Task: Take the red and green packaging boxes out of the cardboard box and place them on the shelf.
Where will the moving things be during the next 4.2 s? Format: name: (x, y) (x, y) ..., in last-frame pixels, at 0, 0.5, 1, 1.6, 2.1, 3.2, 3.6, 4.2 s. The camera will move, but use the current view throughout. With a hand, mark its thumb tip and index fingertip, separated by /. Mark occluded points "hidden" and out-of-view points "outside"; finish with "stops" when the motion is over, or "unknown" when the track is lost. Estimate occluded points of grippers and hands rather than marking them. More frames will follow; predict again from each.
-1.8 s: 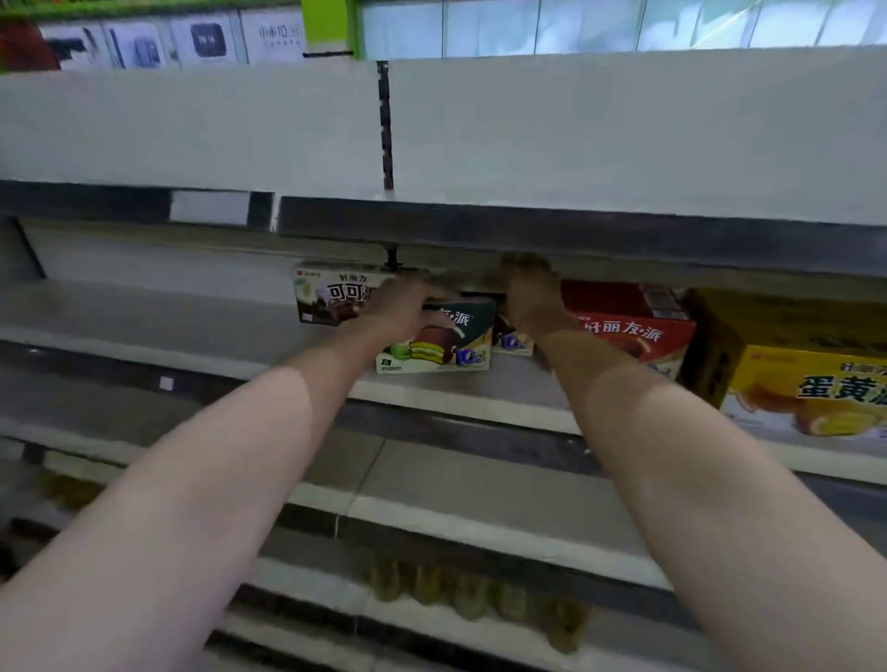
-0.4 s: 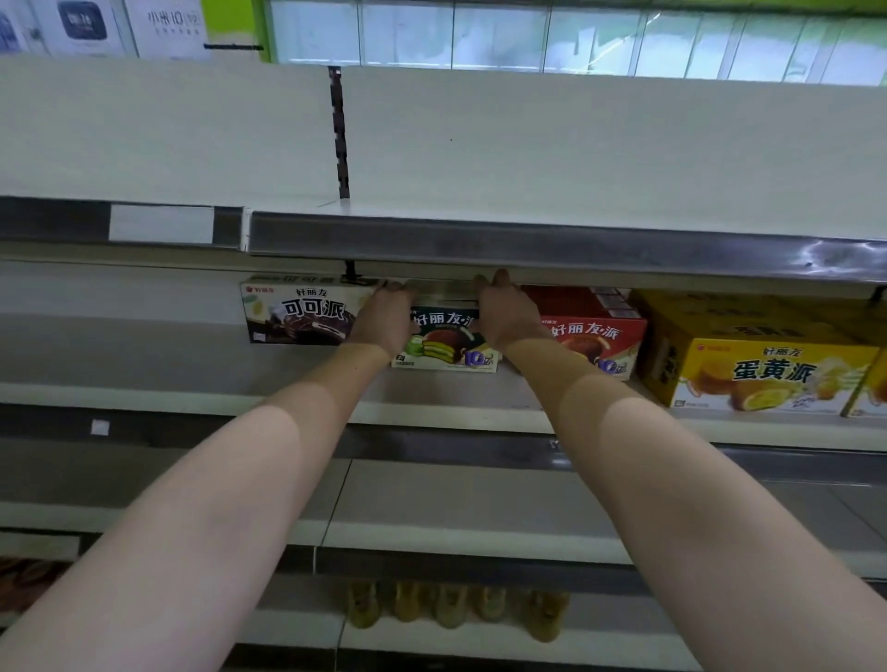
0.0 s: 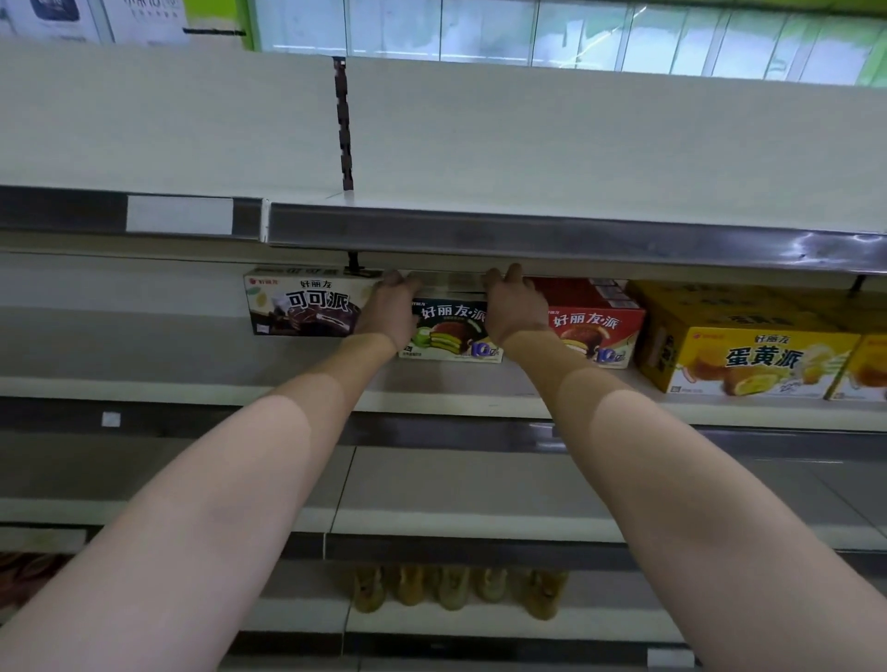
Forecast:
left hand: (413, 318)/(417, 283) (408, 323)/(395, 301) (473, 372)/(476, 376) (852, 559)/(849, 573) outside unknown
right hand: (502, 312)/(496, 279) (502, 345)/(508, 290) (542, 366)/(538, 359) outside outside unknown

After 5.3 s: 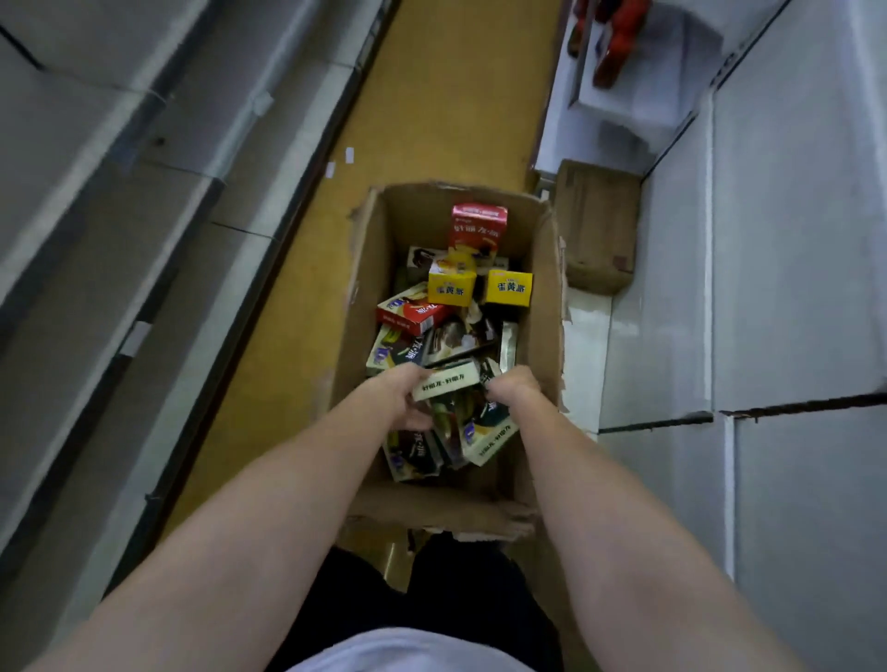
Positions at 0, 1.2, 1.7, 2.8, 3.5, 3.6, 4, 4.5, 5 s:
green Orion pie box: (446, 380) outside hidden hidden hidden hidden hidden hidden hidden
green Orion pie box: (486, 427) outside hidden hidden hidden hidden hidden hidden hidden
left hand: (433, 381)/(436, 398) outside unknown
right hand: (488, 391)/(499, 390) outside unknown

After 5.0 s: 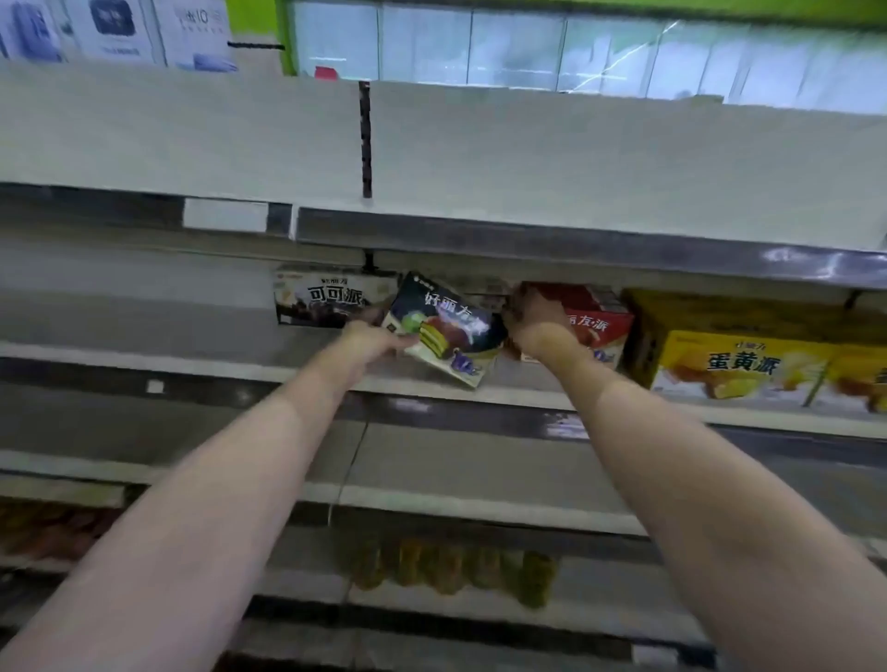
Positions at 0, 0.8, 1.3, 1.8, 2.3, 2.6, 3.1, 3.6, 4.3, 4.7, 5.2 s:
green Orion pie box: (446, 330) (451, 340) (457, 339) (454, 340) (456, 342) (463, 346) stops
left hand: (425, 338)/(398, 323) (427, 357)/(393, 322) (439, 362)/(399, 323) (415, 353)/(410, 323) (415, 346)/(396, 335) (450, 356)/(441, 371) (612, 402)/(613, 410) outside unknown
right hand: (506, 308)/(519, 304) (485, 356)/(499, 334) (492, 347)/(502, 321) (493, 332)/(497, 307) (499, 343)/(510, 336) (511, 357)/(525, 355) (679, 427)/(672, 429) outside unknown

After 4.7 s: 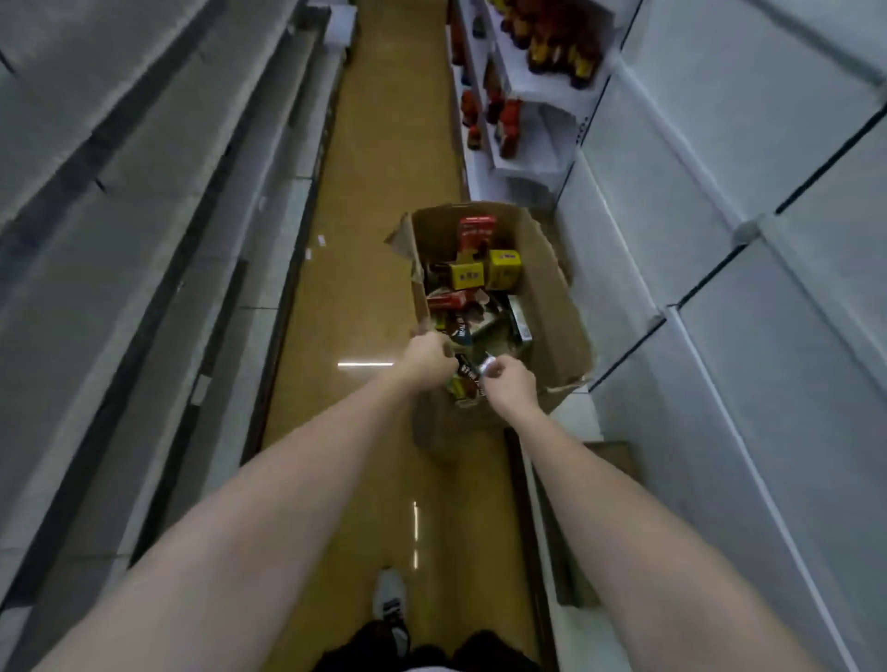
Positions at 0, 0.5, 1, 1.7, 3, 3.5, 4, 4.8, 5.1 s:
green Orion pie box: (462, 389) (462, 389) (478, 373) (467, 392) (397, 315) (40, 580) outside hidden hidden
green Orion pie box: (471, 366) (471, 366) (505, 356) (497, 369) (413, 298) (154, 464) outside hidden hidden
left hand: (450, 362)/(450, 365) (475, 340)/(473, 337) (482, 352)/(466, 361) (470, 378)/(446, 377) (387, 279)/(385, 289) (73, 533)/outside unknown
right hand: (488, 377)/(484, 377) (505, 351)/(503, 347) (497, 369)/(495, 361) (471, 380)/(478, 373) (393, 296)/(409, 285) (113, 499)/(136, 455) outside unknown

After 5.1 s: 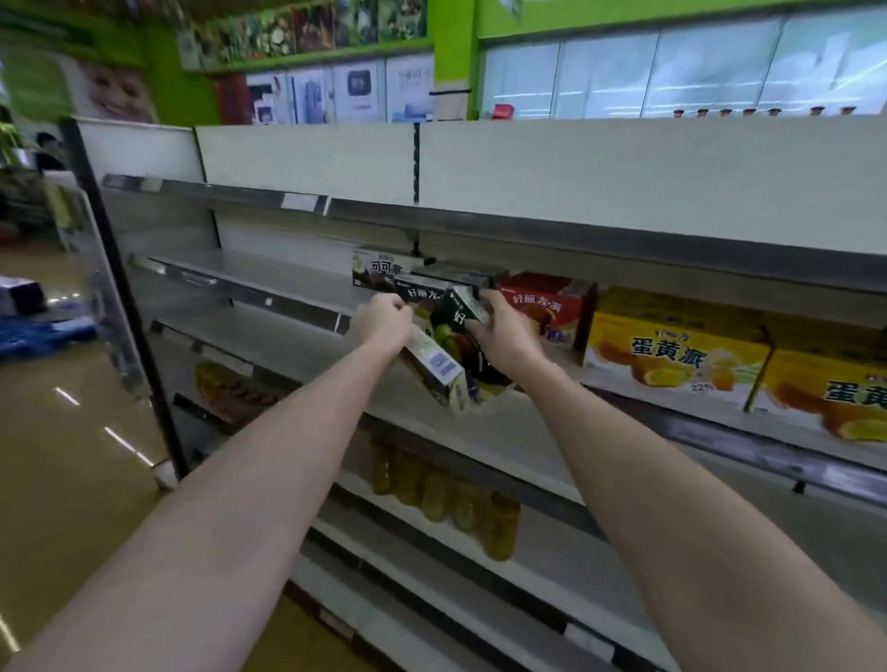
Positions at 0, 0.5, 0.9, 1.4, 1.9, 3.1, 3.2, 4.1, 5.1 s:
green Orion pie box: (435, 366) (364, 313) (321, 280) (313, 276) (313, 272) (306, 262) (312, 263) (336, 262) (333, 262)
green Orion pie box: (471, 344) (360, 270) (324, 250) (318, 249) (315, 250) (332, 260) (334, 258) hidden hidden
left hand: (404, 307)/(411, 317) (320, 296)/(328, 290) (293, 267)/(292, 251) (303, 266)/(288, 254) (296, 260)/(302, 243) (293, 256)/(295, 247) (300, 254)/(302, 243) (319, 261)/(325, 242) (329, 248)/(337, 244)
right hand: (469, 320)/(478, 295) (363, 278)/(372, 255) (318, 250)/(327, 235) (315, 250)/(321, 243) (304, 244)/(309, 250) (333, 248)/(336, 240) (335, 248)/(341, 246) (345, 260)/(352, 250) (353, 256)/(361, 240)

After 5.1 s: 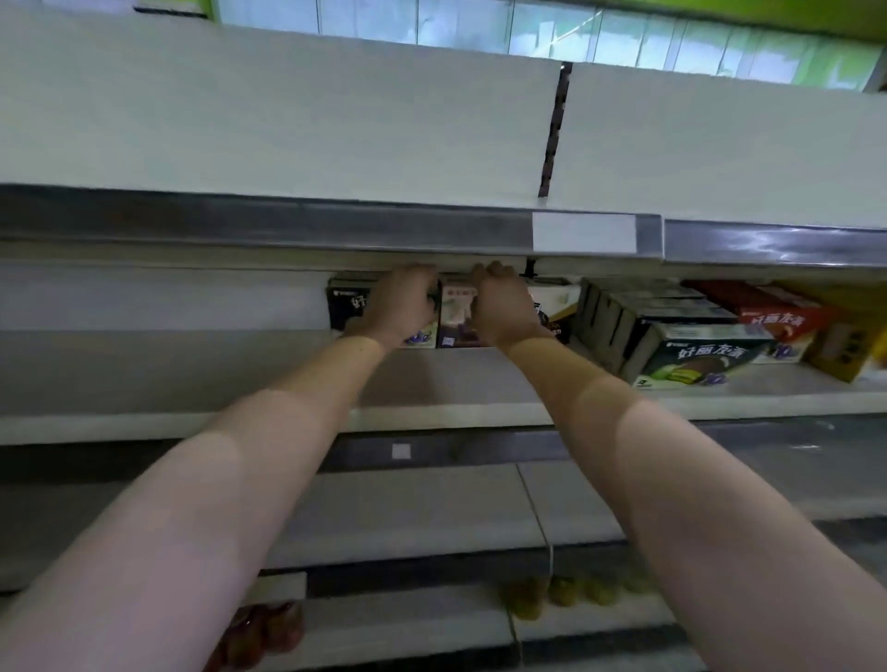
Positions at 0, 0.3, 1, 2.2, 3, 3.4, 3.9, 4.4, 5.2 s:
left hand: (423, 297)/(432, 287) (502, 308)/(512, 306) (648, 366)/(644, 363) (698, 363)/(680, 348) (689, 381)/(687, 376) (676, 381)/(672, 363) (675, 382)/(678, 369) (724, 383)/(731, 389) (870, 407)/(876, 418)
right hand: (484, 305)/(477, 272) (527, 317)/(536, 299) (720, 376)/(723, 374) (739, 372)/(740, 334) (754, 387)/(746, 370) (744, 384)/(730, 365) (749, 382)/(734, 371) (783, 390)/(758, 380) outside

